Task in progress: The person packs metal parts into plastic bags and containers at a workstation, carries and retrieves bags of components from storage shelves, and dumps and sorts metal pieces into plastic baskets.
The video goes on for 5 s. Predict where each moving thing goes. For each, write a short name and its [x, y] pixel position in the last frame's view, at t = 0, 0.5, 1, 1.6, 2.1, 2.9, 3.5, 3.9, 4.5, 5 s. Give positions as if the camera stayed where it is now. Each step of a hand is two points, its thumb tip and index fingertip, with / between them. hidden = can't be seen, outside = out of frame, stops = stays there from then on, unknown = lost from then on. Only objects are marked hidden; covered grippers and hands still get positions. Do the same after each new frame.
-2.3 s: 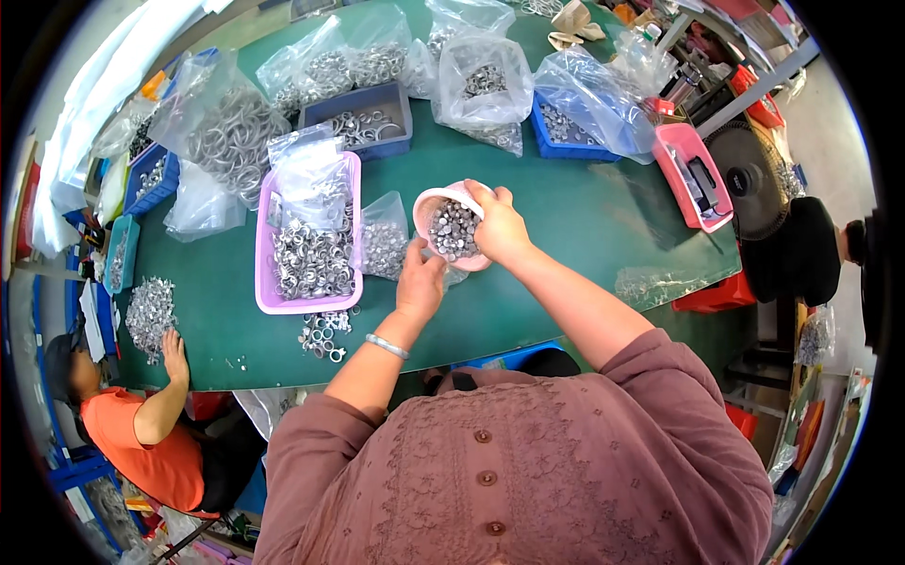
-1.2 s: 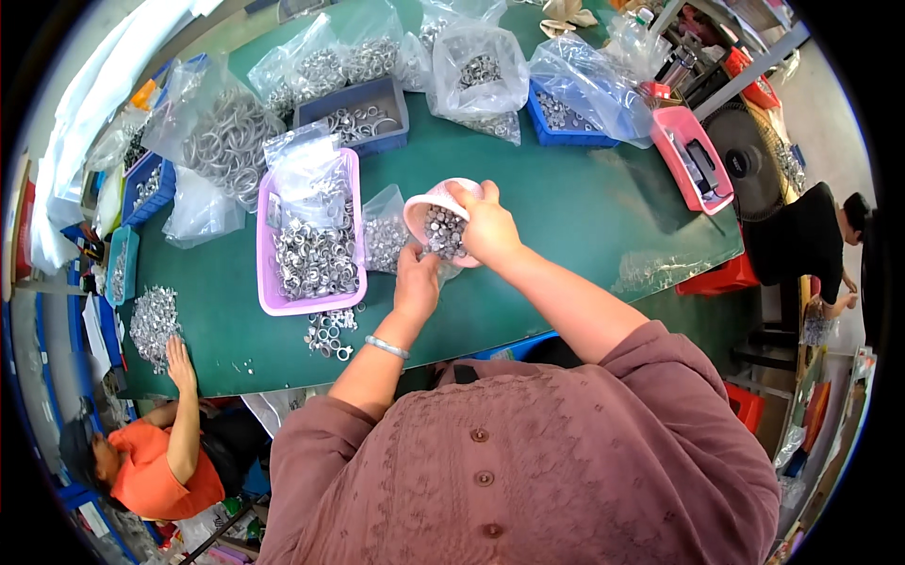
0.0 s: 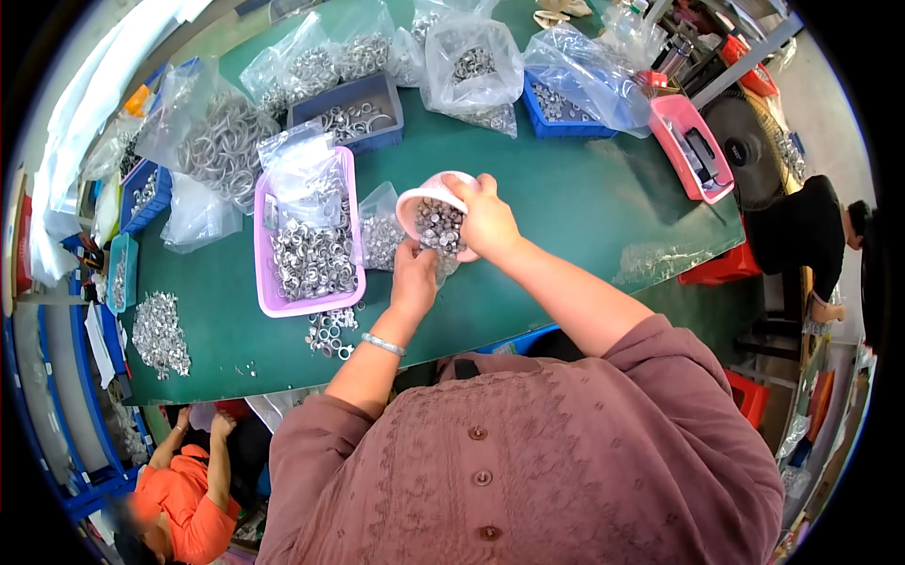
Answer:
small round pink basket: [437, 216] [440, 213] [448, 215] [486, 211] [509, 178] [507, 173] [501, 179] stops
clear bag of shiny metal parts: [444, 266] [444, 266] [443, 269] [459, 256] [476, 232] [474, 238] [483, 237] stops
left hand: [434, 261]/[435, 255] [433, 259]/[435, 254] [433, 260]/[435, 254] [456, 244]/[461, 236] [468, 239]/[468, 231] [485, 231]/[472, 192] [489, 229]/[465, 185] stops
right hand: [467, 224]/[448, 181] [469, 232]/[449, 184] [480, 216]/[462, 179] [514, 209]/[509, 174] [539, 173]/[532, 136] [549, 177]/[541, 134] [528, 188]/[515, 144] [522, 197]/[513, 146] stops

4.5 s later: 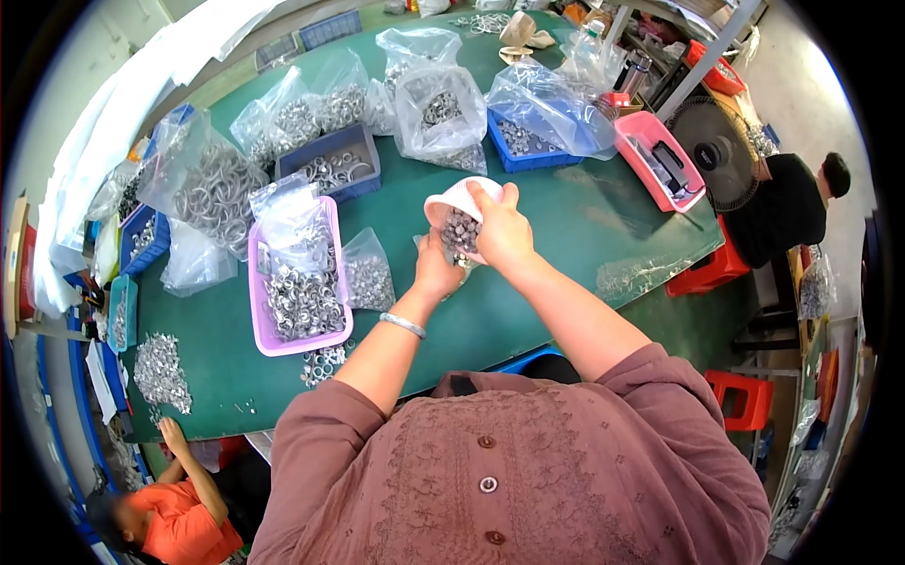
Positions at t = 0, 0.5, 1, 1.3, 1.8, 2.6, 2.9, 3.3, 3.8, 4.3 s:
left hand: [459, 265]/[429, 224] [460, 266]/[428, 226] [458, 260]/[433, 224] [453, 259]/[429, 224] [445, 260]/[426, 225] [439, 257]/[427, 228] [442, 258]/[416, 227] [436, 256]/[409, 229] stops
right hand: [482, 234]/[474, 187] [486, 233]/[473, 190] [477, 244]/[470, 193] [478, 242]/[466, 194] [474, 253]/[465, 197] [469, 245]/[459, 196] [468, 241]/[461, 194] [469, 234]/[462, 191] [474, 228]/[461, 190] [484, 223]/[469, 184]

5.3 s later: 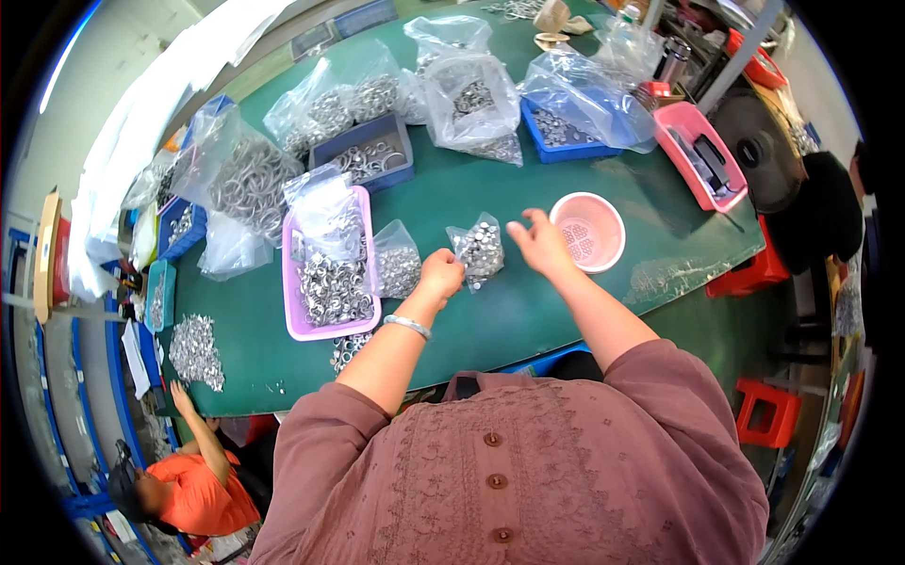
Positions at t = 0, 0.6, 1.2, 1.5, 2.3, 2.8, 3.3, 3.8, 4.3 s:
clear bag of shiny metal parts: [479, 251] [461, 261] [453, 267] [464, 270] [548, 378] [569, 430] [447, 498] [355, 503] [286, 541]
clear bag of small grey metal parts: [397, 263] [397, 263] [397, 263] [395, 262] [472, 471] outside outside outside outside
left hand: [459, 264]/[458, 266] [442, 267]/[438, 270] [393, 289]/[346, 261] [423, 252]/[427, 245] [444, 466]/[458, 473] outside outside outside outside
right hand: [521, 226]/[535, 213] [483, 243]/[472, 230] [453, 300]/[474, 230] [471, 259]/[466, 249] [553, 339]/[555, 350] [557, 406]/[560, 414] [424, 483]/[436, 486] [331, 494]/[340, 496] [269, 536]/[275, 538]

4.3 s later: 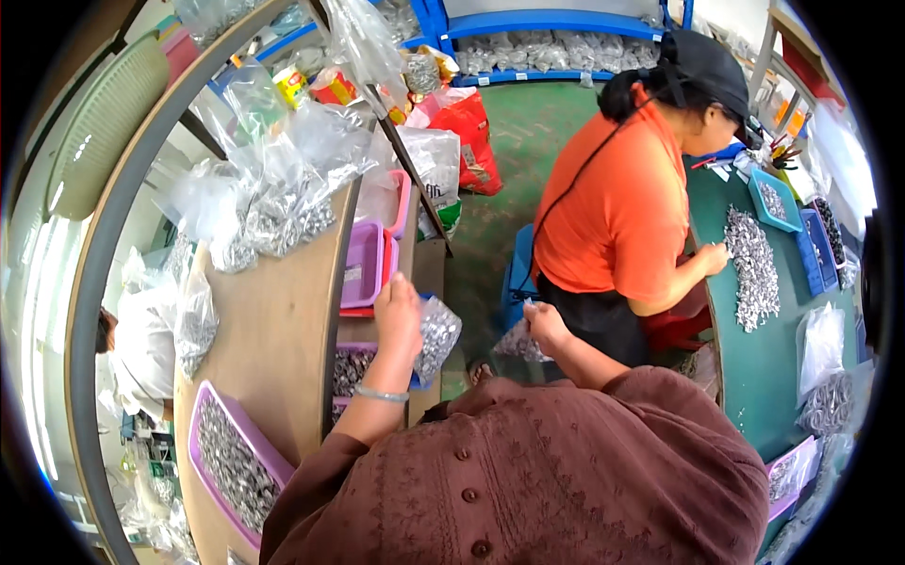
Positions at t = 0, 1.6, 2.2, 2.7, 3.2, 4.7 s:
clear bag of shiny metal parts: [520, 340] [562, 165] [612, 106] [634, 103] [613, 15] outside
clear bag of small grey metal parts: [436, 336] [432, 131] [476, 71] [510, 22] outside outside
left hand: [397, 272]/[410, 292] [424, 111]/[423, 111] [472, 57]/[471, 57] [505, 4]/[506, 9] outside outside
right hand: [523, 306]/[523, 320] [581, 157]/[574, 159] [626, 107]/[622, 107] [642, 99]/[644, 104] [627, 10]/[624, 12] outside

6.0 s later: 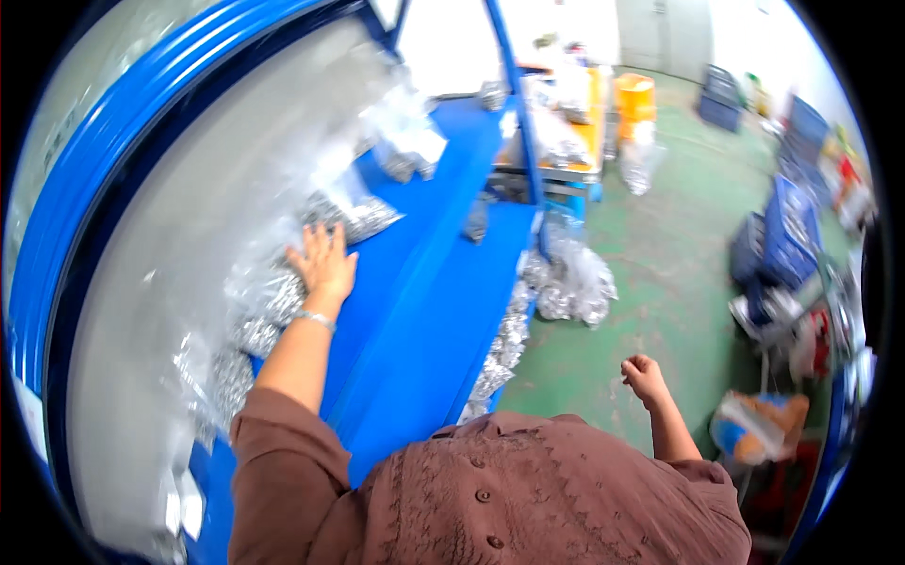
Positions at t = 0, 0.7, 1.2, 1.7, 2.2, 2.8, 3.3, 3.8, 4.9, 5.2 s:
left hand: [357, 255]/[342, 224] [623, 408]/[647, 366] [613, 542]/[619, 530] [703, 564]/[701, 554] unknown
right hand: [625, 365]/[624, 368] outside outside outside unknown

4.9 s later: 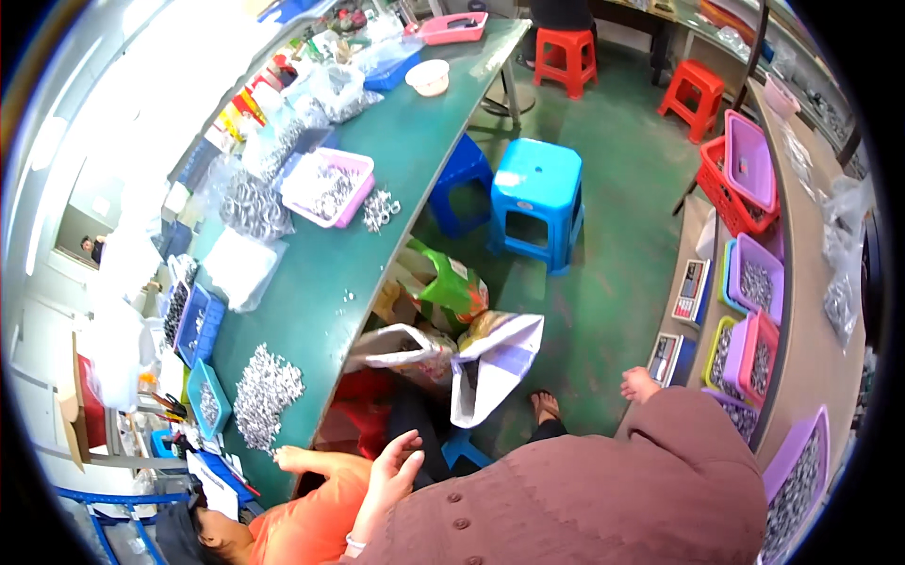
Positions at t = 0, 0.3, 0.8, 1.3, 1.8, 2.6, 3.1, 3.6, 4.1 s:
small round pink basket: [428, 78] [428, 78] [428, 78] [428, 78] [417, 70] [504, 103] [591, 84] [645, 87] [717, 118]
left hand: [421, 455]/[415, 434] [450, 363]/[445, 341] [443, 369]/[440, 372] [426, 154]/[413, 146] [438, 95]/[413, 86] [529, 128]/[521, 133] [611, 104]/[612, 112] [661, 79]/[679, 91] [721, 100]/[742, 114]
right hand: [623, 373]/[624, 374] [672, 314]/[671, 315] [666, 275]/[664, 277] [660, 255]/[659, 256] [672, 207]/[672, 206] [541, 88]/[540, 90] [584, 87]/[578, 100] [615, 91]/[618, 97] [680, 116]/[685, 123]

